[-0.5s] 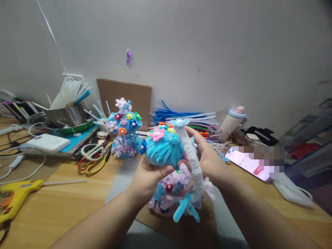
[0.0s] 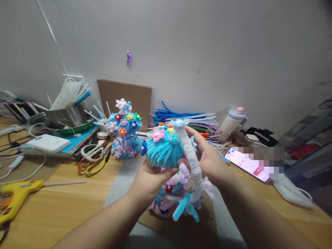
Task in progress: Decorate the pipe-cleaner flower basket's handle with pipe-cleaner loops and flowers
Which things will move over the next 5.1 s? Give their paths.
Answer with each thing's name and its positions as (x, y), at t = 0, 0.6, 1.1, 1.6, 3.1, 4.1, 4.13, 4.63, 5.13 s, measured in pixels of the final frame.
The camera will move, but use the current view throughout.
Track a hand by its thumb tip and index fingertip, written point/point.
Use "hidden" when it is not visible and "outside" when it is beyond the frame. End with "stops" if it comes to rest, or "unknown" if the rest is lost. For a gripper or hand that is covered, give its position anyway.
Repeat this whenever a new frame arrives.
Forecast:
left hand: (179, 169)/(177, 155) (149, 183)/(135, 160) (162, 167)/(141, 131) (139, 163)/(156, 162) (149, 154)/(167, 155) (153, 162)/(166, 156) (152, 160)/(166, 156) (131, 141)/(130, 147) (142, 173)/(149, 163)
right hand: (176, 162)/(180, 126) (190, 148)/(180, 124) (186, 157)/(186, 133) (177, 169)/(171, 130) (174, 172)/(171, 127) (176, 169)/(173, 127) (177, 169)/(173, 127) (183, 167)/(177, 126) (226, 172)/(212, 165)

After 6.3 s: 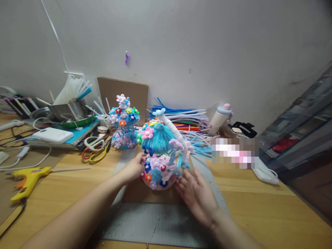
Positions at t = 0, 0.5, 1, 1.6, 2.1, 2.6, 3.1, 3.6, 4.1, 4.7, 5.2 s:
pipe-cleaner flower basket with white handle: (160, 152) (163, 154) (163, 153) (170, 151) (164, 150) (163, 151) (161, 152) (159, 151) (160, 151) stops
left hand: (143, 171)/(149, 158) (149, 182)/(151, 161) (130, 147)/(126, 130) (161, 125)/(157, 115) (163, 125)/(159, 116) (163, 125)/(161, 111) (159, 129)/(151, 121) (156, 128)/(154, 129) (155, 124)/(154, 126) (157, 122)/(156, 126) (156, 121)/(154, 125)

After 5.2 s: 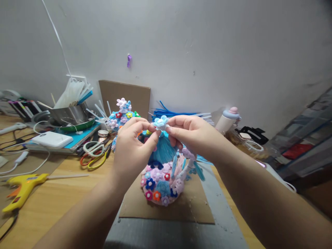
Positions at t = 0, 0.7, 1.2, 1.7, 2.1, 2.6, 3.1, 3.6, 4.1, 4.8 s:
pipe-cleaner flower basket with white handle: (162, 163) (163, 163) (162, 165) (161, 166) (162, 165) (164, 169) (165, 172) (161, 170) (159, 168) (160, 166)
left hand: (158, 130)/(156, 134) (160, 132)/(155, 133) (162, 139)/(167, 135) (162, 141)/(165, 138) (162, 136)/(162, 136) (165, 134)/(165, 132) (164, 134)/(164, 132) (161, 143)/(165, 134) (145, 126)/(144, 114) (137, 167)/(143, 162)
right hand: (161, 131)/(162, 133) (164, 130)/(161, 129) (162, 134)/(158, 135) (161, 134)/(167, 129) (173, 135)/(174, 135) (243, 220)/(241, 215) (174, 217)/(162, 181) (166, 206)/(155, 179) (167, 204)/(156, 179) (178, 211)/(164, 187)

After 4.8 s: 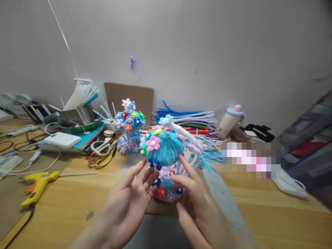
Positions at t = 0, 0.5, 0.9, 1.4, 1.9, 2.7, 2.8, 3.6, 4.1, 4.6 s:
pipe-cleaner flower basket with white handle: (165, 161) (169, 157) (170, 156) (169, 155) (167, 155) (167, 157) (167, 158) (166, 157) (166, 157) (171, 155)
left hand: (144, 162)/(149, 159) (154, 136)/(153, 129) (164, 134)/(166, 134) (163, 131)/(164, 132) (158, 129)/(159, 129) (157, 134)/(160, 133) (157, 135)/(161, 133) (154, 135)/(158, 125) (156, 132)/(156, 131) (133, 126)/(130, 119)

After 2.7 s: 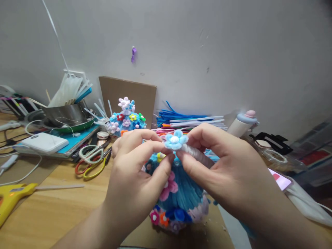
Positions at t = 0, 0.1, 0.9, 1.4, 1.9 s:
left hand: (167, 154)/(171, 152) (167, 154)/(172, 153) (162, 156)/(169, 142) (164, 151)/(165, 149) (131, 140)/(127, 127)
right hand: (185, 152)/(186, 154) (184, 153)/(184, 154) (193, 153)/(187, 147) (200, 152)/(193, 143) unknown

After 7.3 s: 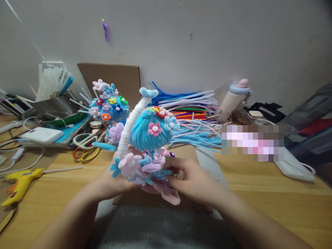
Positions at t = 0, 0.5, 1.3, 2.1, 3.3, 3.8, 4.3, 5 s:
left hand: (143, 182)/(144, 161) (146, 180)/(150, 162) (142, 178)/(140, 168) (144, 177)/(146, 161) (144, 181)/(149, 163) (144, 180)/(147, 166) unknown
right hand: (169, 180)/(158, 174) (162, 186)/(154, 184) (150, 213)/(143, 199) outside/(133, 219) (172, 181)/(166, 188) (162, 188)/(159, 185) (159, 184)/(157, 172) (185, 147)/(179, 150)

